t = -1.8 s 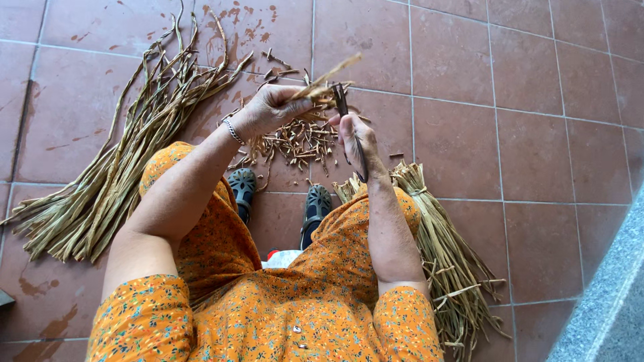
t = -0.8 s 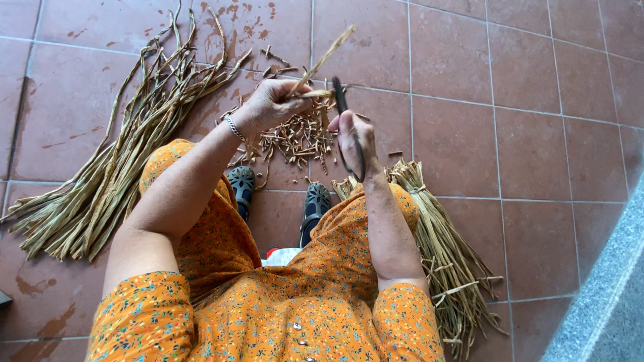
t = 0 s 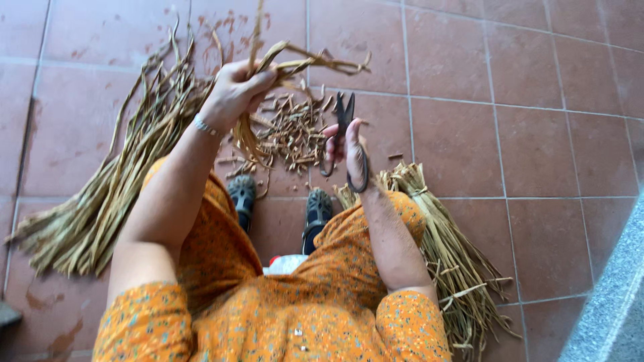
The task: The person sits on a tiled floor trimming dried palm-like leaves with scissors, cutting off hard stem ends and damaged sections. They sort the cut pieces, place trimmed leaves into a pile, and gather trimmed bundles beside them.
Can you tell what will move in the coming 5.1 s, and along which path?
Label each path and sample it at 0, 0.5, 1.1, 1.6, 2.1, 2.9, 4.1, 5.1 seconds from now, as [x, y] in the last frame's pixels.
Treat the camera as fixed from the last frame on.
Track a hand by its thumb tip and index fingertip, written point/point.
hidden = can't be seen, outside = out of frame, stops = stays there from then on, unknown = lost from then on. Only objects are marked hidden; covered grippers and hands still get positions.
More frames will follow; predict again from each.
dark metal scissors: [344, 134] [349, 134] [377, 133] [380, 132] [380, 132] [370, 130] [345, 124] [335, 124]
bunch of dried leaves: [254, 82] [250, 89] [254, 84] [254, 87] [258, 83] [260, 80] [256, 83] [272, 91]
left hand: [271, 75]/[274, 84] [264, 82]/[271, 87] [266, 81]/[272, 86] [267, 84]/[269, 93] [269, 79]/[275, 85] [273, 78]/[279, 85] [277, 70]/[282, 81] [298, 95]/[303, 96]
right hand: [358, 122]/[326, 135] [364, 125]/[332, 130] [383, 132]/[361, 121] [393, 127]/[363, 134] [393, 123]/[364, 132] [377, 121]/[356, 129] [358, 115]/[330, 130] [335, 121]/[320, 121]

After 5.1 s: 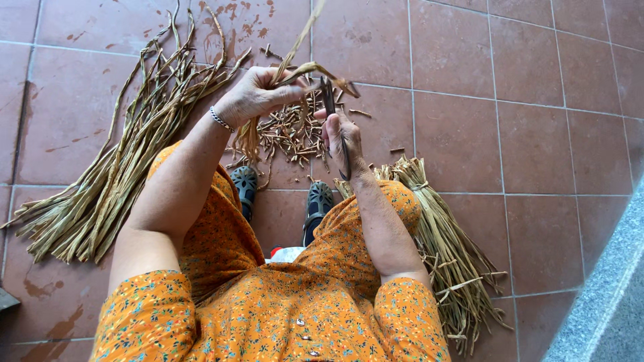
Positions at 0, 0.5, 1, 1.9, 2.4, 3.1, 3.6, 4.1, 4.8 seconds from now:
dark metal scissors: [333, 119] [341, 121] [346, 115] [348, 115] [354, 116] [344, 117] [361, 108] [377, 114] [339, 106]
bunch of dried leaves: [272, 85] [270, 80] [270, 83] [274, 81] [290, 85] [261, 78] [259, 82] [259, 73] [325, 87]
left hand: [297, 90]/[302, 91] [286, 67]/[296, 88] [295, 83]/[295, 97] [303, 87]/[302, 88] [317, 94]/[314, 97] [286, 74]/[288, 80] [275, 73]/[281, 92] [275, 64]/[281, 79] [318, 81]/[334, 73]
right hand: [333, 116]/[318, 116] [348, 115]/[326, 118] [351, 113]/[331, 113] [356, 113]/[330, 121] [383, 97]/[350, 114] [365, 97]/[326, 106] [385, 100]/[342, 99] [397, 102]/[363, 112] [323, 102]/[327, 97]

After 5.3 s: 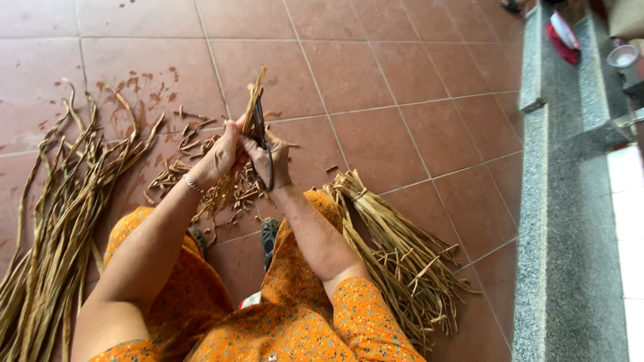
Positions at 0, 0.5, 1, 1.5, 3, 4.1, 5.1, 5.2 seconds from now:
dark metal scissors: [262, 139] [344, 126] [397, 166] [361, 156] [223, 134] [289, 116] [282, 113] [283, 114]
bunch of dried leaves: [245, 131] [289, 130] [313, 155] [247, 157] [184, 96] [246, 125] [245, 135] [245, 136]
left hand: [231, 124]/[257, 116] [253, 171]/[260, 137] [251, 174]/[252, 168] [261, 160]/[254, 159] [179, 72]/[192, 70] [253, 123]/[260, 120] [258, 140]/[259, 146] [258, 139]/[260, 141]
right hand: [243, 135]/[239, 132] [333, 110]/[328, 110] [399, 150]/[391, 152] [346, 155]/[349, 151] [208, 141]/[210, 129] [270, 108]/[271, 107] [261, 119]/[264, 114] [261, 119]/[264, 115]

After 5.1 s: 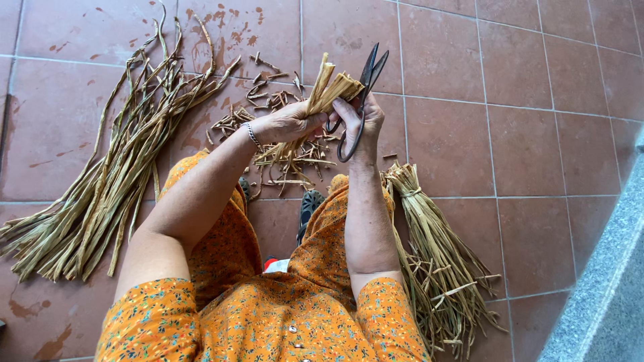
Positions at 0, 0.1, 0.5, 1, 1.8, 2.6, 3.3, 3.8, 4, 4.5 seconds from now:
dark metal scissors: [360, 98] [362, 98] [377, 102] [374, 102] [343, 105] [342, 100] [360, 102] [361, 112] stops
bunch of dried leaves: [315, 111] [314, 111] [310, 99] [311, 100] [298, 89] [295, 90] [304, 92] [307, 114] [309, 124] [320, 128]
left hand: [326, 118]/[325, 124] [326, 118]/[328, 119] [321, 104]/[321, 103] [326, 103]/[330, 99] [317, 88]/[317, 83] [312, 91]/[309, 92] [315, 88]/[319, 85] [317, 102]/[313, 121] [325, 139]/[324, 131] [330, 142]/[323, 124]
right hand: [337, 98]/[341, 93] [337, 99]/[342, 95] [352, 90]/[362, 88] [355, 96]/[360, 91] [352, 94]/[324, 99] [354, 92]/[326, 106] [343, 90]/[340, 92] [345, 103]/[343, 113] [337, 107]/[336, 114] [336, 104]/[337, 110]

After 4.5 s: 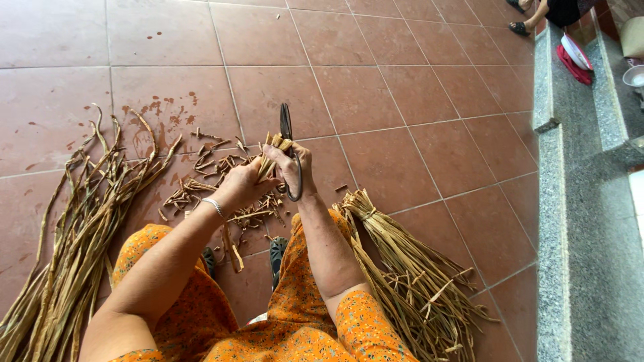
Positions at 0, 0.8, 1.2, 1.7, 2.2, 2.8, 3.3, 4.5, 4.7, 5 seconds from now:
dark metal scissors: [289, 147] [299, 148] [273, 166] [299, 146] [263, 163] [306, 174] [568, 304] [364, 237] [361, 228] [356, 160]
bunch of dried leaves: [262, 171] [248, 166] [252, 178] [252, 160] [217, 161] [287, 157] [503, 277] [342, 245] [342, 245] hidden
left hand: [275, 182]/[265, 168] [258, 169]/[254, 154] [271, 187]/[262, 184] [263, 164]/[255, 163] [234, 155]/[223, 149] [298, 157]/[301, 149] [289, 175]/[294, 169] [217, 156]/[216, 158] unknown
right hand: [269, 147]/[271, 151] [286, 141]/[291, 123] [261, 161]/[265, 141] [287, 137]/[288, 129] [247, 156]/[249, 151] [300, 169]/[294, 161] [529, 263]/[537, 256] [347, 242]/[355, 238] [356, 228]/[360, 224] [348, 156]/[348, 153]

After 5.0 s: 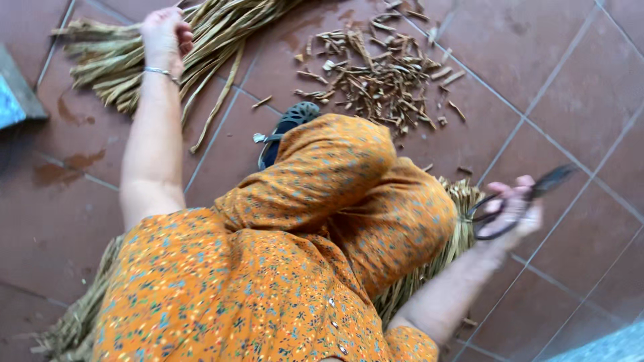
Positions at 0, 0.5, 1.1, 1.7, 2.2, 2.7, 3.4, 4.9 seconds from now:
dark metal scissors: [520, 197] [443, 71] [454, 80] [458, 84] [458, 91] [453, 118] [494, 152] [469, 149]
small bunch of dried leaves: hidden hidden hidden [215, 39] [210, 3] outside [470, 102] [497, 118]
left hand: [184, 2]/[183, 0] [233, 57]/[210, 21] [237, 64]/[232, 53] [212, 50]/[201, 28] [223, 5]/[214, 10] outside [462, 30]/[462, 56] [518, 97]/[538, 60]
right hand: [521, 188]/[521, 181] [438, 60]/[432, 59] [440, 72]/[439, 69] [444, 73]/[444, 70] [446, 79]/[444, 73] [446, 108]/[443, 100] [507, 124]/[495, 132] [457, 136]/[474, 145]

